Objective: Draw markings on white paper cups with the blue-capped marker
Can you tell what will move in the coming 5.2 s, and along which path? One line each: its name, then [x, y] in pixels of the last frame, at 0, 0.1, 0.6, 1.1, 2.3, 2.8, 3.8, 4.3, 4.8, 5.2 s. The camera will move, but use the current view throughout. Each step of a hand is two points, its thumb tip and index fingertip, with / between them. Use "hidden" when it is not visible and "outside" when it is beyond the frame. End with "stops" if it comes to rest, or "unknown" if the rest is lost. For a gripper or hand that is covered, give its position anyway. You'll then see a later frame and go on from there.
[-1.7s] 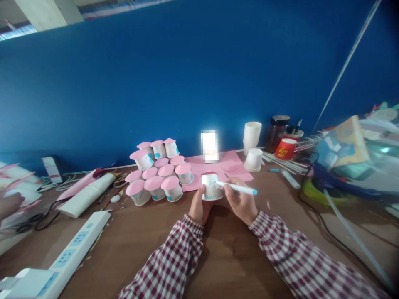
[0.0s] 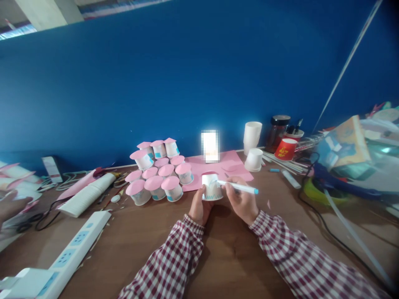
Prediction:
right hand: [226, 186]/[227, 183] [227, 186]/[226, 183] [226, 186]/[226, 186] [227, 185]/[227, 183] [223, 190]/[220, 186] [223, 190]/[218, 186] [224, 189]/[220, 184] [225, 187]/[221, 183] stops

